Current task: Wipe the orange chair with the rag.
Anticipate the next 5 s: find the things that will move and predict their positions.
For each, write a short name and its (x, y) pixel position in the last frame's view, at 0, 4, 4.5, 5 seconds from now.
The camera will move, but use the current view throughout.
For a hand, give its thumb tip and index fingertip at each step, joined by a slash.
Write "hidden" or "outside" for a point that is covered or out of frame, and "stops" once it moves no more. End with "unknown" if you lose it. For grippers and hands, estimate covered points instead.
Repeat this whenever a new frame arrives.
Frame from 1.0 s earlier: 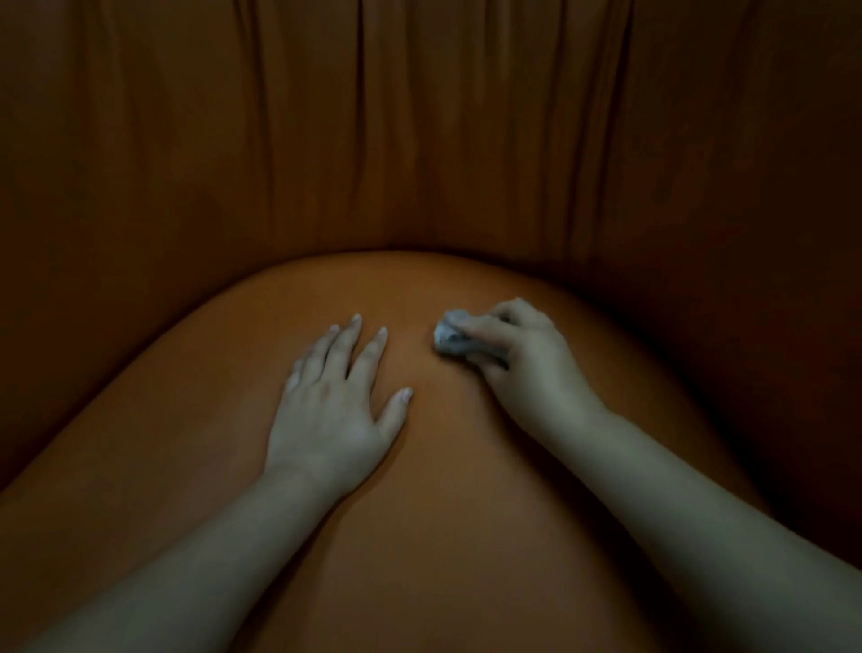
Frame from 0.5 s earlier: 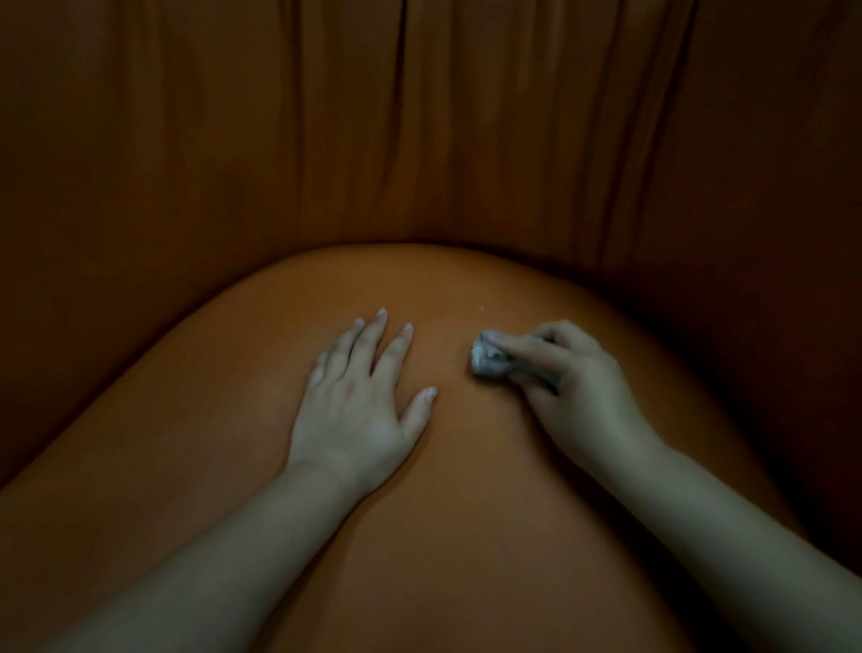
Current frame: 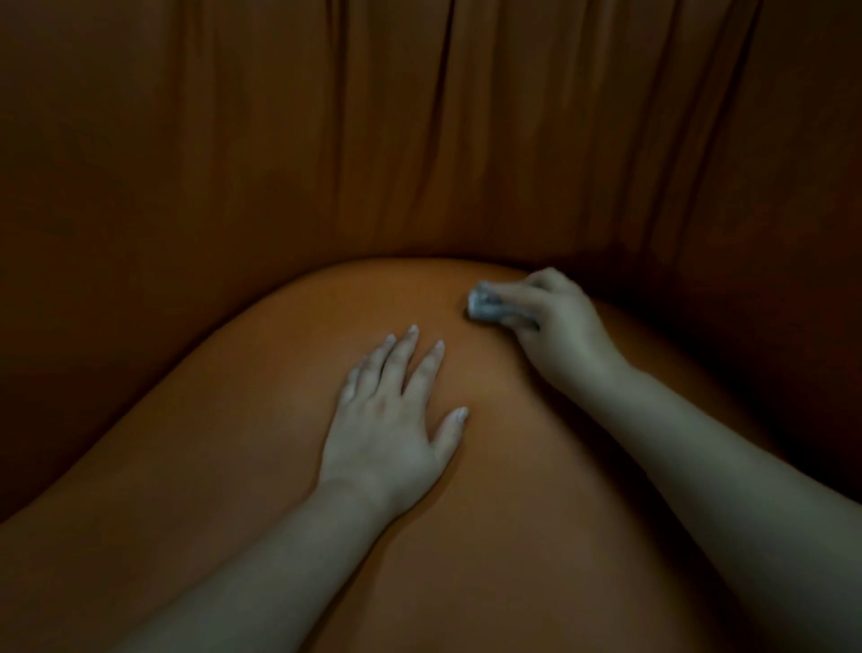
small grey rag: (489, 304) hidden (743, 593) hidden

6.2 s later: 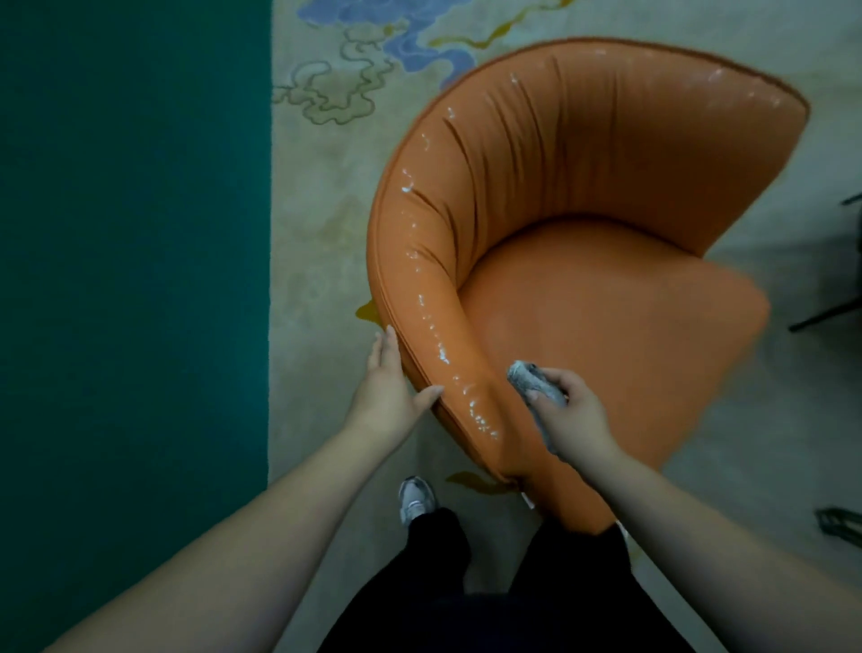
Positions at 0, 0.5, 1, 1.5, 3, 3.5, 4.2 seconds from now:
small grey rag: (533, 385) (497, 418) (474, 398) (470, 397) (435, 339) (417, 296) (412, 271)
left hand: (442, 386)/(383, 323) (446, 391)/(389, 322) (445, 392)/(390, 323) (424, 376)/(383, 320) (390, 283)/(369, 214) (385, 257)/(371, 197) (384, 219)/(381, 178)
right hand: (533, 391)/(534, 372) (495, 428)/(503, 391) (476, 410)/(477, 371) (478, 410)/(475, 368) (435, 352)/(435, 315) (415, 307)/(417, 277) (407, 285)/(406, 250)

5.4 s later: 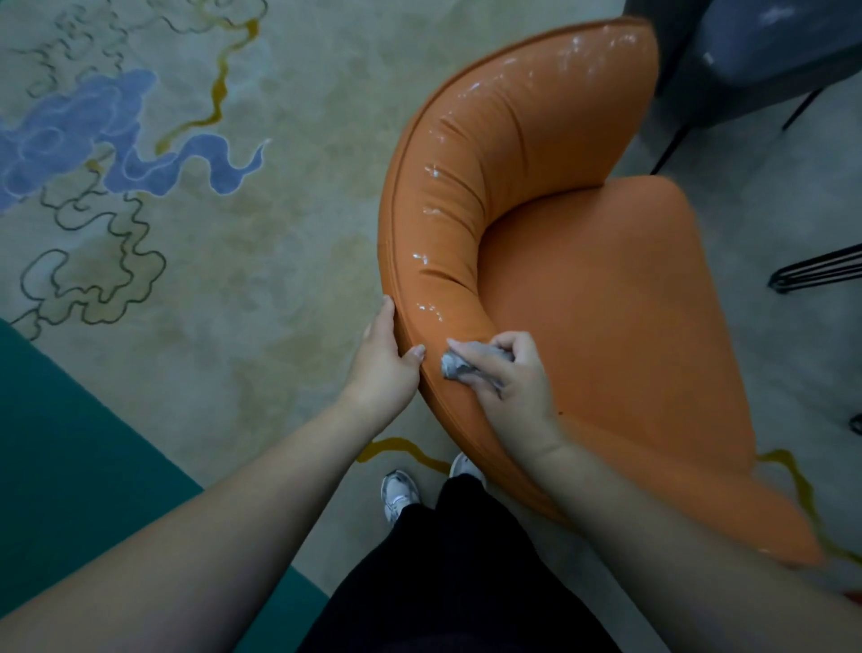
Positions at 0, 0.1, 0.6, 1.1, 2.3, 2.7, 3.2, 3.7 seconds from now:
small grey rag: (465, 362) (482, 382) (479, 384) (453, 350) (425, 256) (429, 191) (441, 182) (435, 172)
left hand: (419, 345)/(387, 293) (418, 345)/(386, 292) (410, 327)/(384, 274) (383, 297)/(382, 254) (395, 210)/(392, 158) (398, 182)/(397, 140) (423, 123)/(431, 86) (426, 124)/(449, 73)
right hand: (467, 373)/(456, 337) (482, 397)/(466, 363) (478, 404)/(458, 376) (452, 370)/(434, 343) (419, 268)/(425, 232) (424, 195)/(433, 171) (434, 184)/(445, 162) (425, 181)/(440, 149)

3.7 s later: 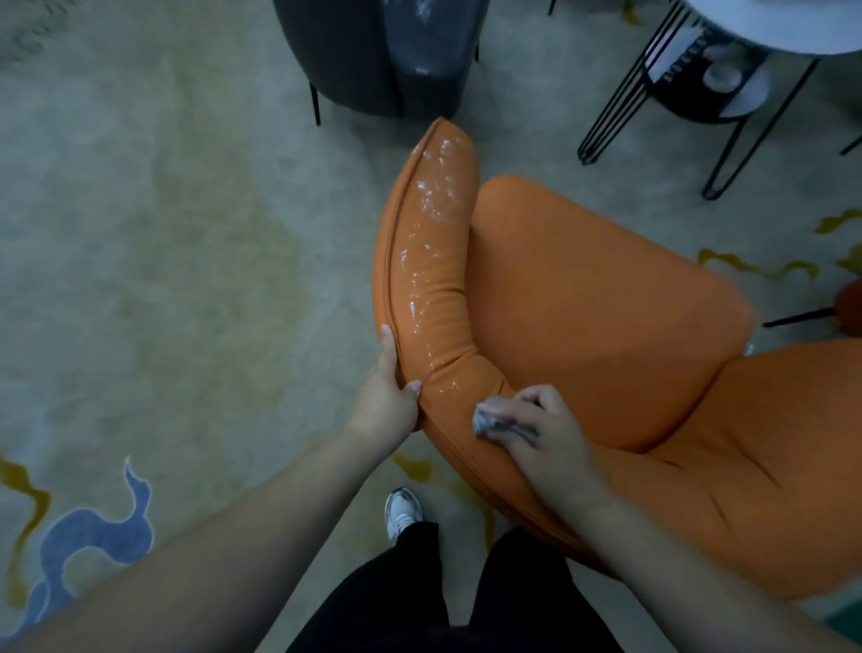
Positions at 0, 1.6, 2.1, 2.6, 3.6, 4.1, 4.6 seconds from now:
small grey rag: (496, 420) (429, 345) (419, 295) (410, 252) (445, 201) (482, 170) (490, 165)
left hand: (417, 379)/(381, 318) (389, 268)/(386, 220) unknown
right hand: (490, 431)/(481, 400) (421, 340)/(418, 329) unknown

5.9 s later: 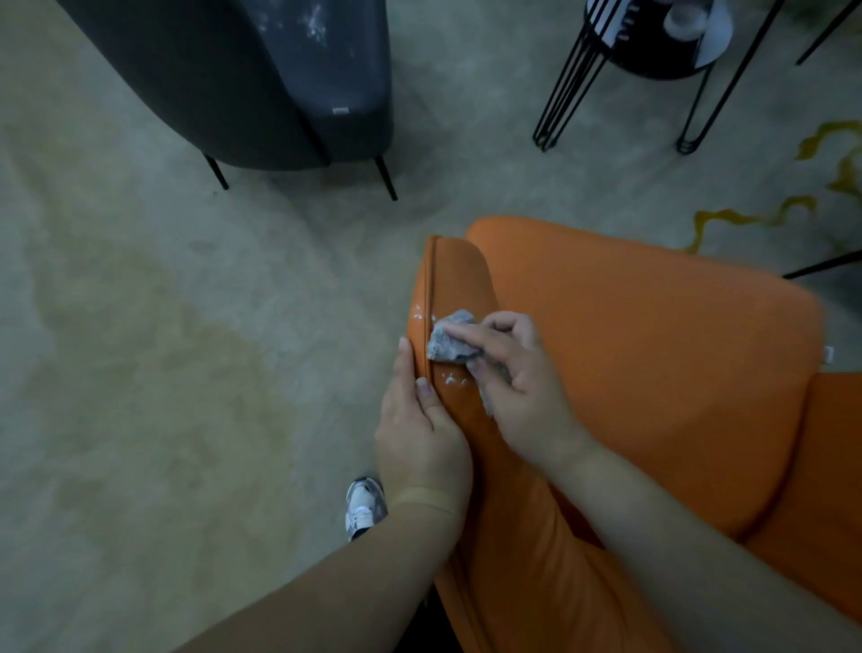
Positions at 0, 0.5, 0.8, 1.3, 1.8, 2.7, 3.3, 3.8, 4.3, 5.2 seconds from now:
small grey rag: (457, 342) (455, 354) (437, 300) (418, 287) (457, 353) (485, 374) (398, 334) (414, 297) (438, 336) (438, 329)
left hand: (416, 380)/(400, 339) (420, 379)/(403, 339) (415, 376)/(401, 338) (410, 380)/(400, 344) (405, 381)/(396, 348) (404, 382)/(398, 350) stops
right hand: (470, 354)/(444, 322) (455, 364)/(440, 330) (443, 305)/(428, 278) (421, 285)/(405, 261) (468, 363)/(451, 332) (485, 382)/(478, 351) (392, 326)/(376, 320) (419, 307)/(403, 280) (448, 341)/(433, 308) (447, 332)/(433, 302)

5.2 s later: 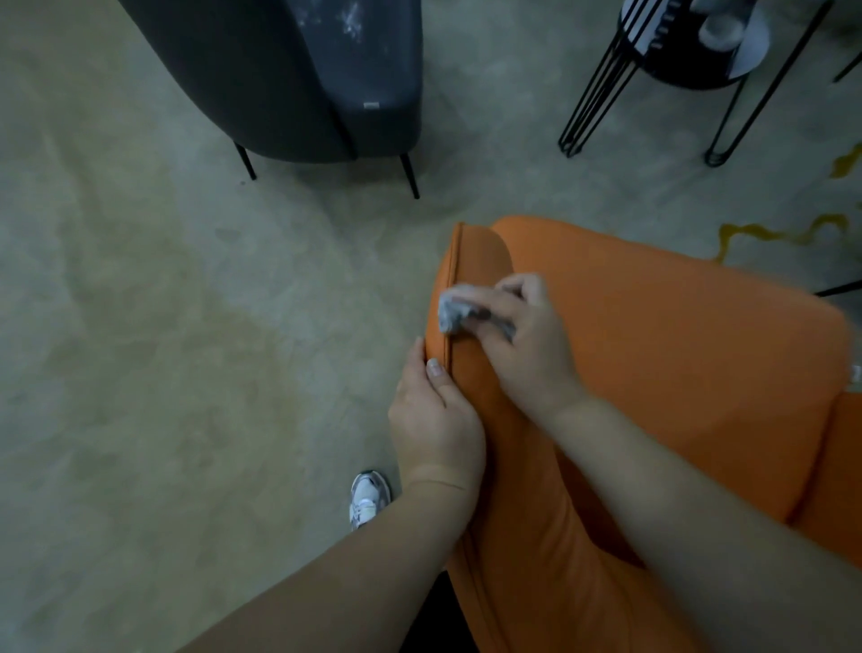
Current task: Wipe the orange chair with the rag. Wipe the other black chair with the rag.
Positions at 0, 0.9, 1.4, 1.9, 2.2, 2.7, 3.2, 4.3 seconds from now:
small grey rag: (461, 312) (519, 441) (605, 374) (361, 95) outside outside outside outside
left hand: (427, 363)/(416, 337) (425, 361)/(418, 336) (384, 381)/(380, 302) outside/(11, 29) outside outside outside outside
right hand: (470, 316)/(458, 285) (523, 445)/(514, 410) (606, 365)/(601, 325) (354, 103)/(350, 76) outside outside outside outside

